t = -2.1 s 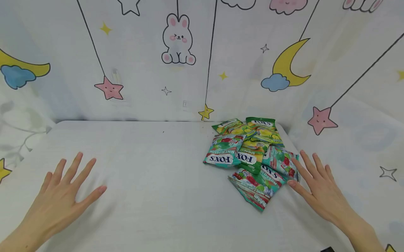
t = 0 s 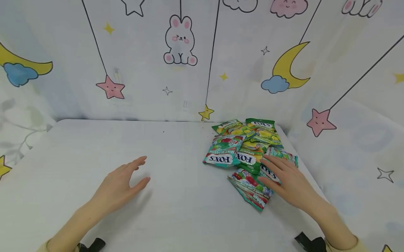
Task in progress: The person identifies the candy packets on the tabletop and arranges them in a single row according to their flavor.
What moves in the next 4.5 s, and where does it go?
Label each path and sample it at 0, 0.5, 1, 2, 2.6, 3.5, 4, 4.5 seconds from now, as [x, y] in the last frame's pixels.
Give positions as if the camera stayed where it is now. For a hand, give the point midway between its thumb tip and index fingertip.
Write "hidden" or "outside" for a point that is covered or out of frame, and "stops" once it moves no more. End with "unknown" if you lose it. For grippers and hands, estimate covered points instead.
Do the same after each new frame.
teal Fox's mint candy packet: [224, 151] [224, 151] [224, 151] [224, 151] [224, 151] [220, 153] [219, 153] [213, 153]
left hand: [148, 169] [162, 165] [179, 164] [211, 168] [239, 173] [240, 167] [237, 166] [225, 163]
right hand: [262, 171] [253, 164] [242, 157] [228, 148] [222, 144] [214, 143] stops

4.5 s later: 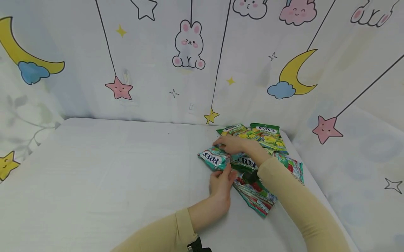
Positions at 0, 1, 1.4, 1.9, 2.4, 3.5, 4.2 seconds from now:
teal Fox's mint candy packet: [218, 157] [211, 152] [210, 153] [208, 152] [206, 151] [197, 149] [187, 147]
left hand: [229, 167] [208, 156] [205, 155] [200, 153] [197, 150] [183, 145] [174, 142]
right hand: [217, 146] [217, 145] [217, 147] [216, 146] [216, 145] [210, 140] [198, 143]

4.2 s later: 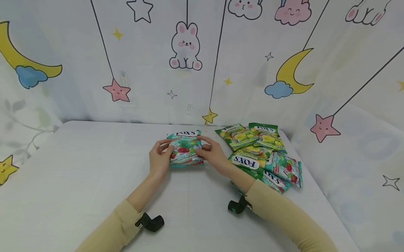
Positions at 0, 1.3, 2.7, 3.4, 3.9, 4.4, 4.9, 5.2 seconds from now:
teal Fox's mint candy packet: [186, 148] [160, 149] [127, 151] [110, 148] [102, 149] stops
left hand: [172, 144] [146, 144] [116, 145] [97, 142] [86, 143] stops
right hand: [197, 143] [171, 146] [139, 148] [121, 150] [111, 153] stops

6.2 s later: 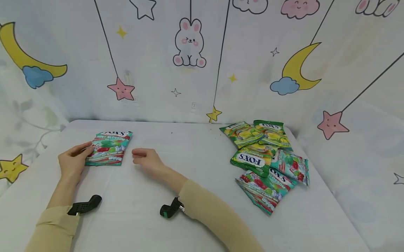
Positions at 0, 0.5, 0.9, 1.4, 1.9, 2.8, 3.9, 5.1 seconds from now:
left hand: [90, 144] [91, 144] [91, 143] [101, 138] [147, 139] [215, 153] [254, 173] [255, 176]
right hand: [132, 156] [146, 158] [158, 159] [177, 155] [199, 152] [248, 155] [287, 176] [284, 181]

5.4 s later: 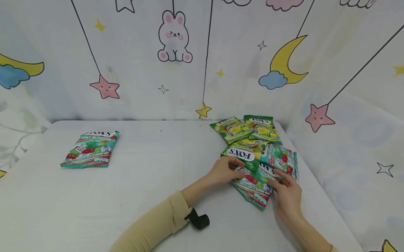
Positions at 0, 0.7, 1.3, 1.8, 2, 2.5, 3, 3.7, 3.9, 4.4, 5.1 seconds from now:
teal Fox's mint candy packet: [256, 184] [255, 184] [250, 183] [248, 183] [251, 182] [256, 179] [259, 175] [238, 165] [233, 164] [224, 161] [209, 156]
left hand: [246, 172] [246, 169] [241, 168] [239, 169] [240, 169] [245, 168] [247, 166] [227, 156] [220, 155] [211, 153] [196, 149]
right hand: [274, 175] [276, 174] [269, 173] [266, 173] [268, 171] [276, 169] [279, 168] [258, 158] [251, 157] [241, 153] [225, 148]

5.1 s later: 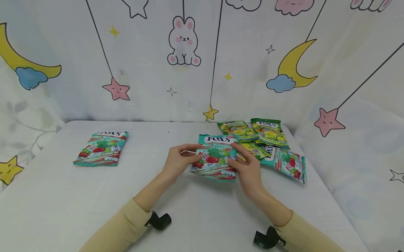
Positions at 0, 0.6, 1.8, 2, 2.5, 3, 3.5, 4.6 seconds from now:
teal Fox's mint candy packet: [215, 157] [199, 154] [166, 148] [159, 148] [149, 149] [142, 149] [137, 148] [125, 148]
left hand: [202, 151] [186, 149] [152, 143] [146, 143] [135, 144] [127, 145] [121, 146] [108, 146]
right hand: [231, 151] [214, 147] [179, 141] [173, 142] [162, 144] [156, 145] [149, 144] [138, 143]

